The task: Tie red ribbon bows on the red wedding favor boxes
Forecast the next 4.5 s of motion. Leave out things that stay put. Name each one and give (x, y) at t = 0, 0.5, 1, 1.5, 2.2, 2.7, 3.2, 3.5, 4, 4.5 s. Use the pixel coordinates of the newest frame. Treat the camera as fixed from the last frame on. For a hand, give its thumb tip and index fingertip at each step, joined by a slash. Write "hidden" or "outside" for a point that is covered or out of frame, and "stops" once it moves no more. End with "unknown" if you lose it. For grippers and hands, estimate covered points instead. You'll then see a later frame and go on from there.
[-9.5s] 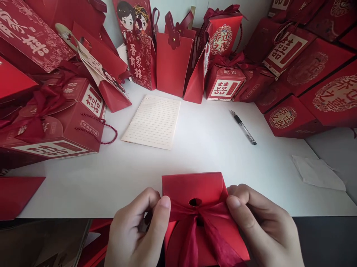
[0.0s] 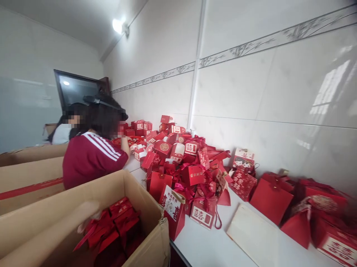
red window favor box with white illustrated flap and ribbon loop: (298, 225) (298, 225) (298, 225) (296, 219) (317, 263) outside outside outside outside outside
left hand: (133, 181)/(131, 174) (291, 201)/(285, 199) outside outside (291, 238)/(280, 218) (315, 239)/(311, 240) (325, 243)/(324, 242) (327, 248)/(328, 249) (332, 252)/(338, 262) (327, 258)/(356, 260)

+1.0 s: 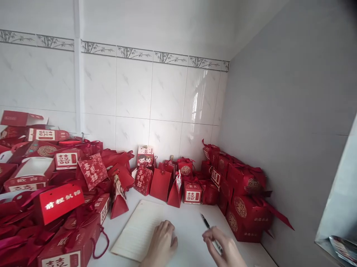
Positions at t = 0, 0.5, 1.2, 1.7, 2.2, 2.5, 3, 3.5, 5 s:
red window favor box with white illustrated flap and ribbon loop: (175, 191) (175, 194) (178, 223) (175, 230) (174, 235) (174, 241) (176, 241) (176, 246) (179, 248)
left hand: (172, 238)/(176, 234) (175, 245)/(176, 234) (163, 218)/(159, 203) (172, 208)/(171, 210) (174, 208)/(175, 207) (175, 211)/(175, 211) (176, 212)/(178, 218) (173, 220)/(183, 209) (175, 223)/(185, 210)
right hand: (202, 229)/(200, 235) (173, 181)/(178, 178) (187, 204)/(187, 205) (181, 205)/(180, 211) (179, 207)/(180, 215) (181, 207)/(182, 216) (180, 205)/(178, 211) (183, 219)/(182, 220) (183, 220)/(182, 221)

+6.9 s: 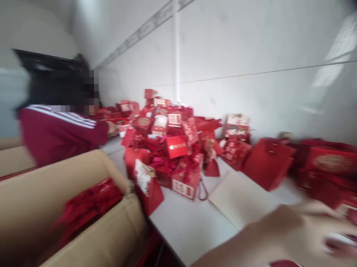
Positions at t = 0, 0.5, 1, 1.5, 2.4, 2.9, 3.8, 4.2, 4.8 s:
red window favor box with white illustrated flap and ribbon loop: (329, 251) (333, 262) outside outside outside outside stops

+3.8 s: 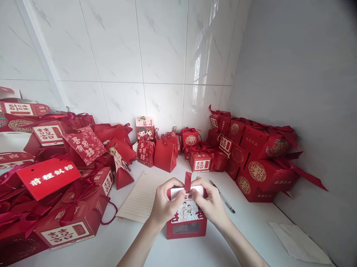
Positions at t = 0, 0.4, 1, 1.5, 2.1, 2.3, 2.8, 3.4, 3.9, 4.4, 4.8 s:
right hand: (192, 190)/(189, 193) (191, 190)/(190, 193) (190, 191)/(189, 193) (189, 187)/(188, 176) (189, 176)/(186, 174) (190, 177)/(187, 175) (190, 178)/(187, 180) (191, 178)/(186, 178) (195, 191)/(192, 193) stops

